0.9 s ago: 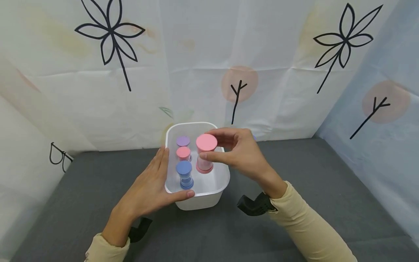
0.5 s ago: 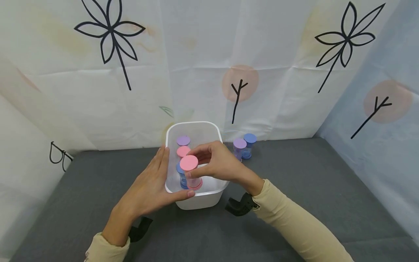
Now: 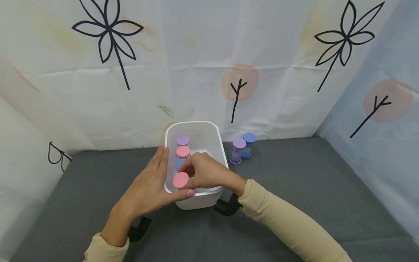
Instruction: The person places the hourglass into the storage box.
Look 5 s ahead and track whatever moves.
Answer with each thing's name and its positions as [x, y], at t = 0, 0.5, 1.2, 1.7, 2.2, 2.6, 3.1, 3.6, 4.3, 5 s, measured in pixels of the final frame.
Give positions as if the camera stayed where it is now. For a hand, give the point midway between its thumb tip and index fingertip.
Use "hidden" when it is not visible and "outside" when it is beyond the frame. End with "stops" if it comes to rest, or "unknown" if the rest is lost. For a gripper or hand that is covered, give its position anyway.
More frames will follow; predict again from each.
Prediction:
purple hourglass: [237, 151] [237, 151] [237, 151] [237, 151] [243, 142] [221, 132] [199, 148] [195, 149] stops
right hand: [179, 185] [181, 184] [241, 140] [238, 144] [245, 133] [223, 123] [196, 143] [193, 147] [196, 142] [250, 131]

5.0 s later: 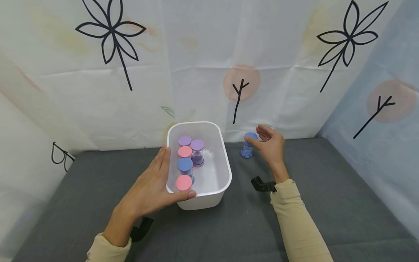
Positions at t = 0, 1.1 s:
blue hourglass: [249, 146] [233, 140]
right hand: [252, 131] [234, 132]

